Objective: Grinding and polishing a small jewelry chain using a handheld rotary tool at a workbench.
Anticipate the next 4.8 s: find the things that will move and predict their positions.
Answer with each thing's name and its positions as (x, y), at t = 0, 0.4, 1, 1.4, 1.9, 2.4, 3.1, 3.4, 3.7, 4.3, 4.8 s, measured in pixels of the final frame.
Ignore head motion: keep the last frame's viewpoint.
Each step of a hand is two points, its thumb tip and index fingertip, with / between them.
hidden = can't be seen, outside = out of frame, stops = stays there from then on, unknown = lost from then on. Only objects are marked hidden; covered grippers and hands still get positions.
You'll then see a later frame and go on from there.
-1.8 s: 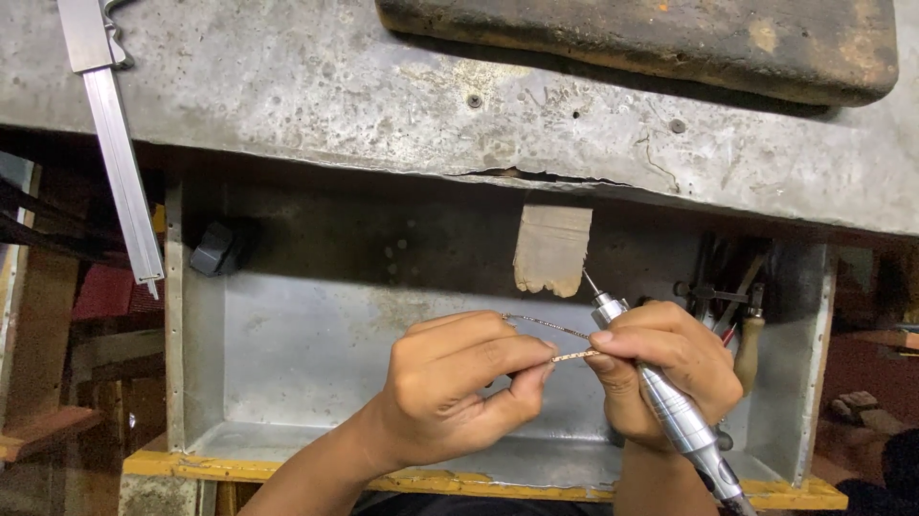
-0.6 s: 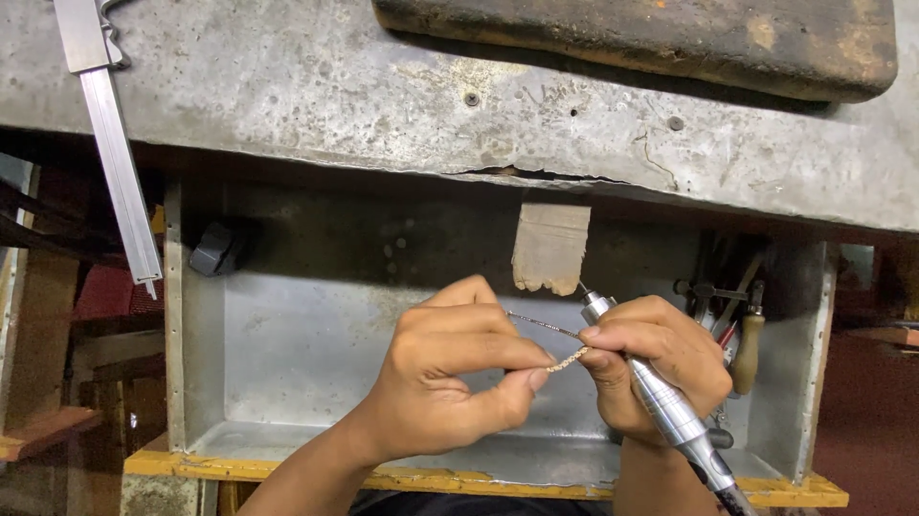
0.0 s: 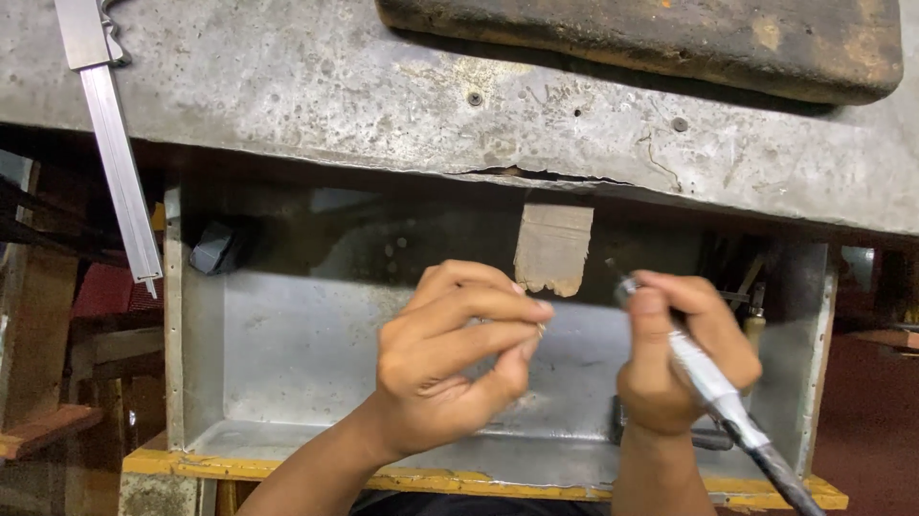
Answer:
silver rotary tool handpiece: (699, 370) (675, 375) (626, 388) stops
thin chain-link bracelet: (540, 328) (527, 286) (526, 278) (526, 277) (529, 278) (530, 280) (531, 275) stops
left hand: (532, 331)/(541, 337) (519, 286)/(525, 297) (519, 280)/(525, 280) (519, 288)/(523, 280) (522, 296)/(525, 283) (522, 298)/(525, 280) (527, 285)/(525, 281) stops
right hand: (645, 293)/(640, 283) (620, 355)/(670, 316) (560, 356)/(610, 326) (560, 353)/(609, 326) (562, 353)/(608, 326) (559, 353)/(604, 326) (560, 347)/(606, 324) stops

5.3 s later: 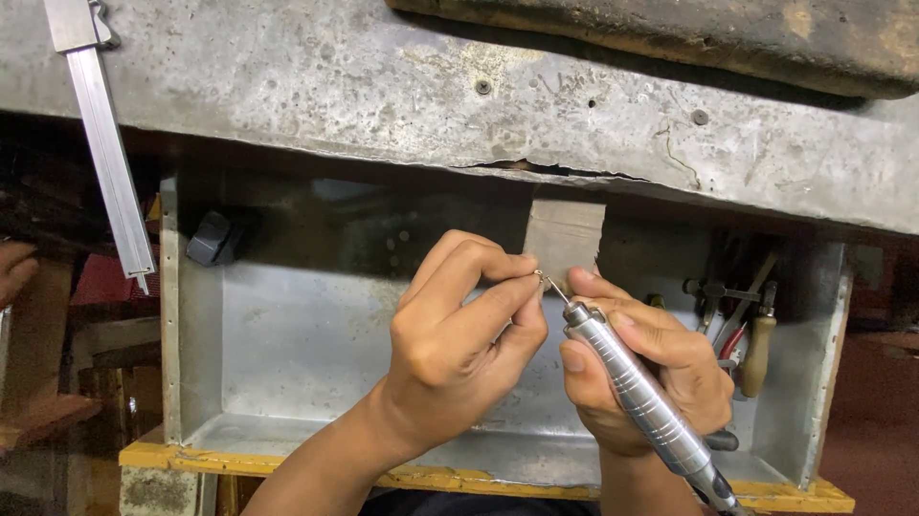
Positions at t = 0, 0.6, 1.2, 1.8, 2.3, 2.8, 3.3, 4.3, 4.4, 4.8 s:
silver rotary tool handpiece: (638, 388) (634, 389) (640, 389) (634, 390) (655, 396) (671, 401) (669, 406) (647, 400) (646, 401) (718, 371)
thin chain-link bracelet: (538, 272) (538, 273) (538, 274) (538, 276) (537, 278) (554, 335) (570, 342) (576, 371) (580, 377) (536, 307)
left hand: (532, 276)/(534, 286) (533, 275)/(533, 287) (530, 272)/(534, 287) (527, 271)/(533, 292) (534, 274)/(533, 288) (550, 345)/(558, 350) (552, 356)/(560, 361) (568, 378)/(584, 381) (572, 379)/(585, 382) (531, 308)/(539, 316)
right hand: (564, 352)/(617, 324) (560, 356)/(612, 326) (563, 351)/(616, 325) (559, 354)/(613, 325) (586, 353)/(637, 328) (588, 350)/(589, 324) (580, 344)/(583, 338) (573, 341)/(564, 339) (577, 335)/(566, 348) (660, 313)/(697, 298)

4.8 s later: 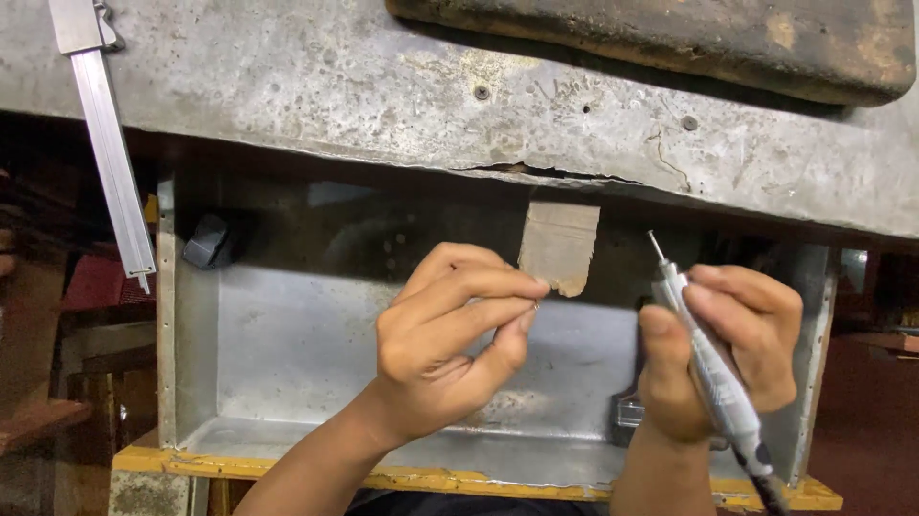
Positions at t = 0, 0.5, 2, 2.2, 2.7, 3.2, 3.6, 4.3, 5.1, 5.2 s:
silver rotary tool handpiece: (711, 365) (634, 388) (635, 386) (635, 387) (636, 386) (640, 386) (640, 387) (689, 407) (672, 401) (667, 395)
thin chain-link bracelet: (536, 302) (542, 281) (543, 280) (544, 280) (544, 281) (545, 281) (544, 281) (548, 323) (577, 343) (581, 343)
left hand: (531, 304)/(538, 311) (531, 279)/(535, 284) (535, 280)/(534, 290) (536, 282)/(534, 289) (536, 282)/(535, 290) (536, 282)/(535, 292) (538, 280)/(534, 295) (540, 332)/(551, 338) (559, 361)/(566, 364) (565, 367)/(565, 380)
right hand: (655, 309)/(691, 295) (577, 357)/(623, 327) (570, 353)/(615, 326) (569, 353)/(616, 325) (569, 354)/(617, 326) (572, 352)/(616, 323) (570, 353)/(616, 324) (605, 345)/(616, 341) (595, 349)/(598, 337) (597, 343)/(594, 326)

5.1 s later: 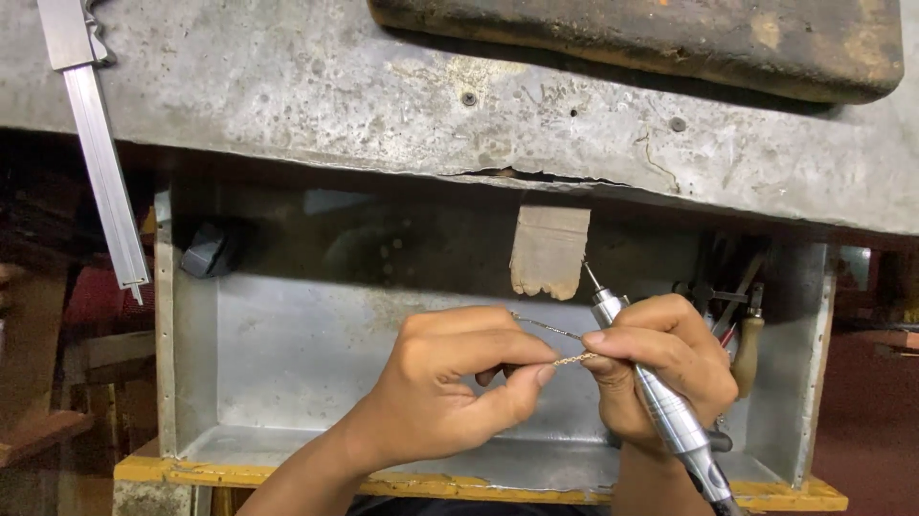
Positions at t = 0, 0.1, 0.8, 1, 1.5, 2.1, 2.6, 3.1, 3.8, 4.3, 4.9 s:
silver rotary tool handpiece: (665, 404) (660, 398) (685, 373) (642, 388) (627, 398) stops
thin chain-link bracelet: (569, 347) (573, 347) (525, 303) (524, 292) (532, 289) stops
left hand: (550, 366)/(557, 368) (556, 371)/(556, 385) (518, 311)/(528, 316) (516, 303)/(525, 301) (521, 288)/(526, 294) (523, 286)/(526, 293) (525, 285)/(527, 296) (524, 284)/(526, 299) stops
right hand: (587, 353)/(591, 341) (589, 347)/(587, 330) (643, 342)/(670, 307) (586, 359)/(635, 328) (567, 367)/(612, 336) (568, 364)/(612, 335) (571, 368)/(614, 337) (572, 366)/(614, 336) stops

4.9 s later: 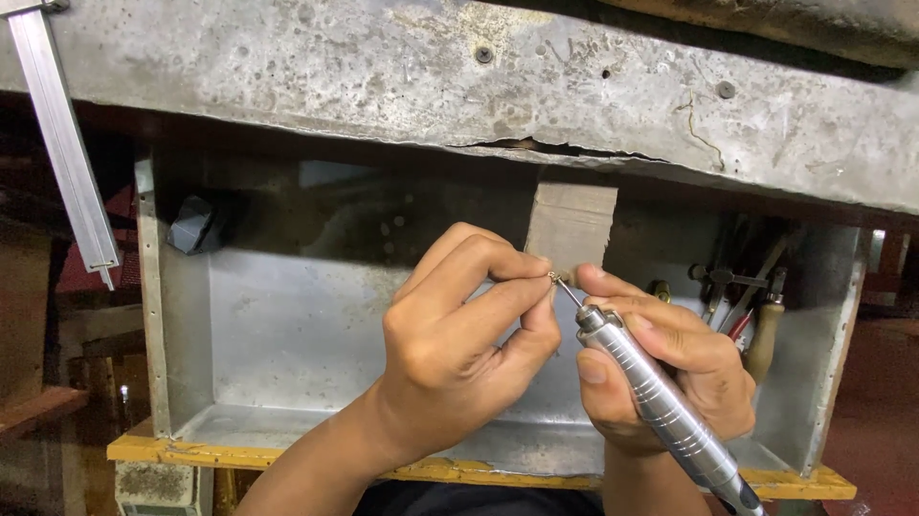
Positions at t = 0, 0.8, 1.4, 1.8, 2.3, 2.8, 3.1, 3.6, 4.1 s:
silver rotary tool handpiece: (656, 397) (657, 398) (653, 399) (721, 415) (675, 403) (679, 403) (668, 399) (724, 367) (653, 405)
thin chain-link bracelet: (553, 275) (552, 277) (553, 277) (555, 315) (577, 348) (580, 340) (580, 354) (555, 320) (543, 275)
left hand: (539, 272)/(538, 293) (543, 274)/(539, 298) (545, 277)/(540, 298) (545, 317)/(553, 336) (560, 351)/(564, 362) (564, 362)/(579, 369) (568, 367)/(583, 370) (547, 320)/(553, 332) (537, 278)/(538, 282)
right hand: (587, 355)/(635, 328) (584, 355)/(636, 325) (582, 361)/(634, 331) (648, 344)/(672, 352) (579, 342)/(585, 335) (596, 335)/(597, 333) (584, 335)/(580, 325) (662, 282)/(678, 277) (593, 372)/(644, 329)

